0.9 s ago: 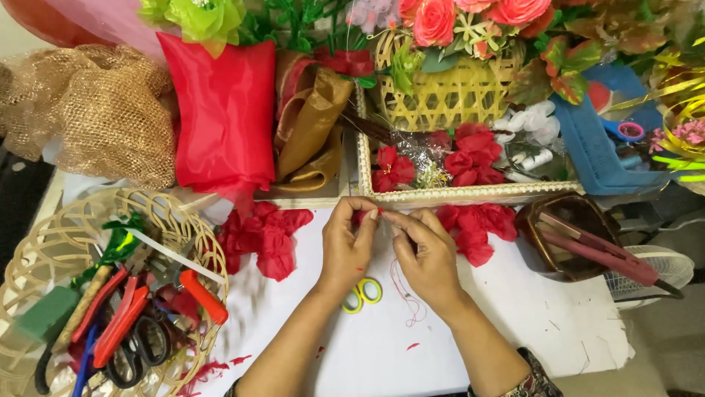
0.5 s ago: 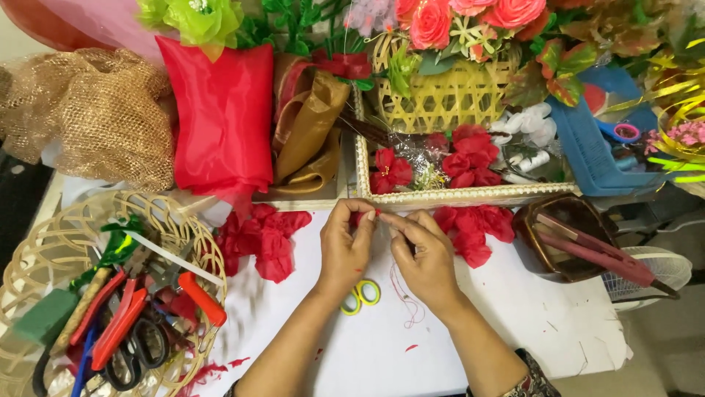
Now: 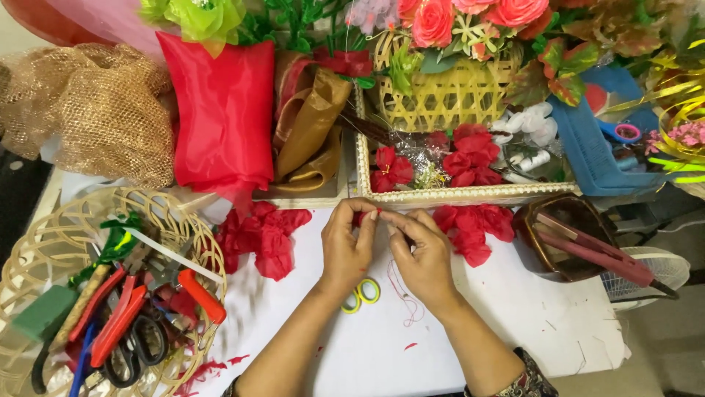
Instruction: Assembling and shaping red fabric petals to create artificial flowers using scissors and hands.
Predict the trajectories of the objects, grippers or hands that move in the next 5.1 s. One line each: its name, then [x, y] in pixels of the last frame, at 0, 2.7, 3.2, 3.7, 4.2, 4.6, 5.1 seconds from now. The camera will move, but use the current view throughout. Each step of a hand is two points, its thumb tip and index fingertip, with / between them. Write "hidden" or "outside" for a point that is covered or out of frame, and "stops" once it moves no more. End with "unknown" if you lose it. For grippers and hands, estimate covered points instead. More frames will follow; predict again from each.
needle with red thread: [383, 217] hidden [395, 208] [393, 216] stops
left hand: [372, 211]/[373, 209] [374, 215]/[377, 211] [376, 215]/[377, 207] [383, 222]/[381, 208] stops

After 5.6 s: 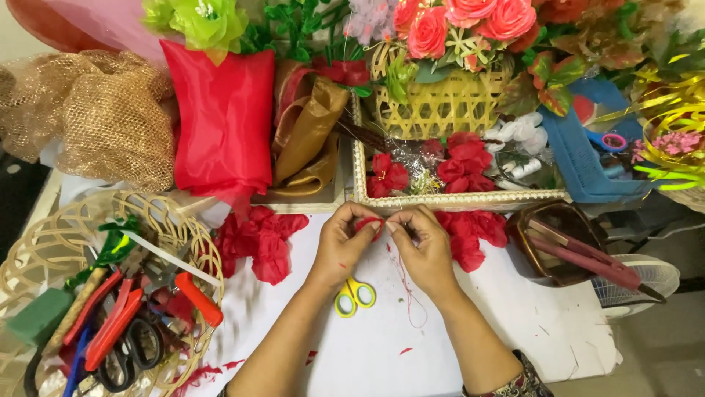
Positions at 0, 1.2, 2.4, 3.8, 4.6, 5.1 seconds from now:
right hand: [390, 224]/[389, 223] [400, 216]/[398, 222] [375, 239]/[373, 234] [390, 229]/[382, 219] [387, 227]/[384, 222] [386, 233]/[387, 225]

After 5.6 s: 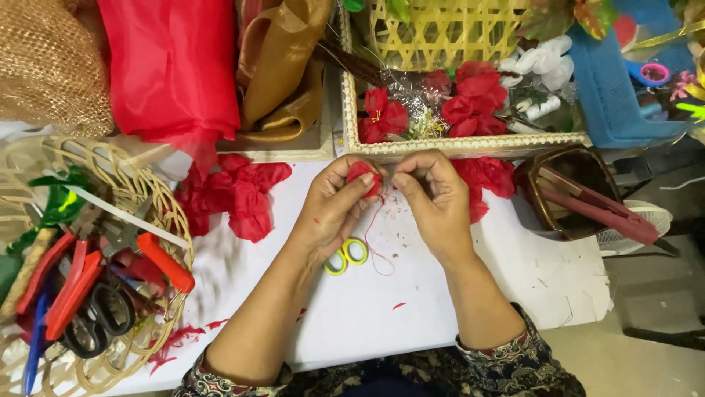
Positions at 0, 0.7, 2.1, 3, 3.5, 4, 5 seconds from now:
small red fabric flower: [365, 178] [386, 197] [366, 176] [360, 176] [359, 177] [370, 184] [368, 183]
needle with red thread: [388, 175] [411, 174] hidden hidden [382, 182] [399, 167] [417, 178]
left hand: [373, 175]/[375, 174] [398, 202]/[397, 193] [376, 177]/[375, 173] [372, 174]/[371, 168] [373, 176]/[371, 171] [380, 184]/[379, 181] [377, 182]/[377, 178]
right hand: [395, 174]/[402, 171] [423, 166]/[418, 175] unknown

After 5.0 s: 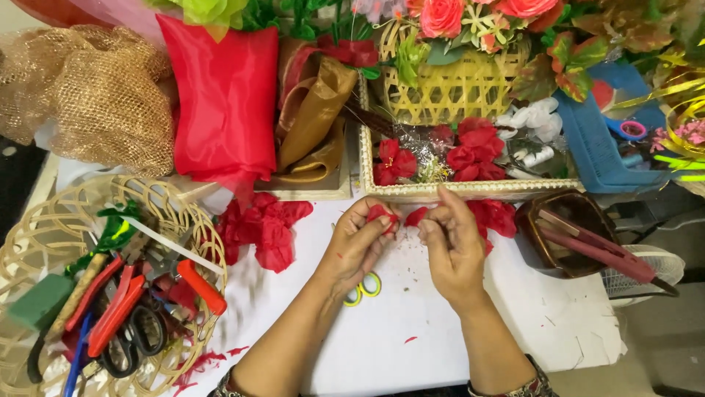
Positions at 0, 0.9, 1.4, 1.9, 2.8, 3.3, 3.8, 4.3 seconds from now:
small red fabric flower: [382, 218] [394, 241] [399, 237] [374, 215] [378, 216] [380, 217] [384, 219] [387, 220]
needle with red thread: [426, 214] hidden hidden [399, 231] [397, 223] [399, 223] [401, 221] [409, 221]
left hand: [390, 218]/[390, 214] [399, 248]/[404, 242] [405, 237]/[408, 235] [383, 215]/[382, 212] [386, 214]/[385, 211] [387, 215]/[387, 211] [392, 218]/[391, 214] [396, 221]/[395, 218]
right hand: [430, 224]/[433, 195] [578, 87]/[583, 86] [290, 353]/[279, 354] [406, 236]/[403, 230] [407, 229]/[399, 218] [404, 226]/[398, 217] [405, 225]/[407, 219] [407, 223]/[422, 215]

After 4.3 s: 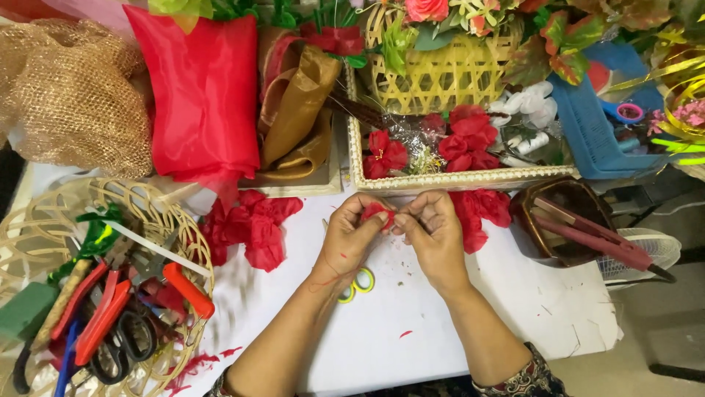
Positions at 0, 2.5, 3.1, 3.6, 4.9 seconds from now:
small red fabric flower: [378, 214] [353, 203] [343, 198] stops
needle with red thread: [400, 214] hidden [409, 243] [410, 244] [403, 245]
left hand: [387, 214]/[385, 212] [361, 201]/[359, 194] [353, 195]/[350, 187] stops
right hand: [398, 216]/[413, 207] outside [414, 246]/[412, 241] [416, 245]/[414, 245] [388, 273]/[388, 265]

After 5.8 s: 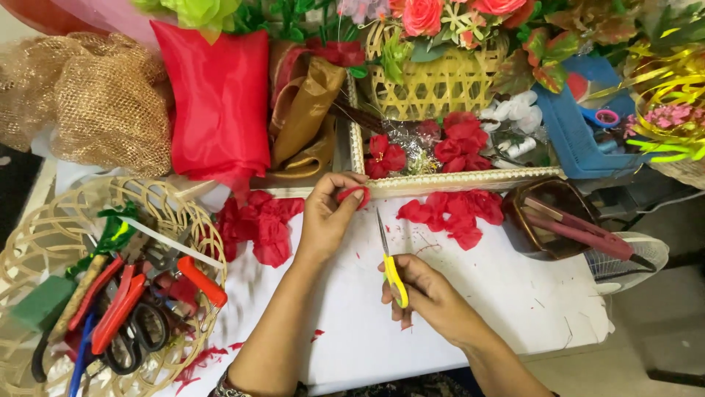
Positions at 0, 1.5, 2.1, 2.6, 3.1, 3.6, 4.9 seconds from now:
small red fabric flower: [354, 196] [353, 196] [357, 199] [360, 201] [358, 200] [351, 192] [389, 204]
small yellow-handled scissors: [389, 261] [381, 238] [388, 233] [388, 230] [388, 229] [396, 244] [361, 272]
left hand: [359, 192]/[356, 190] [360, 191]/[357, 186] [366, 196]/[362, 192] [370, 198]/[365, 192] [366, 196]/[363, 190] [354, 189]/[355, 180] [385, 216]/[379, 174]
right hand: [397, 287]/[382, 271] [385, 257]/[369, 248] [387, 264]/[383, 234] [391, 264]/[386, 234] [391, 260]/[383, 234] [399, 268]/[391, 246] [394, 200]/[389, 191]

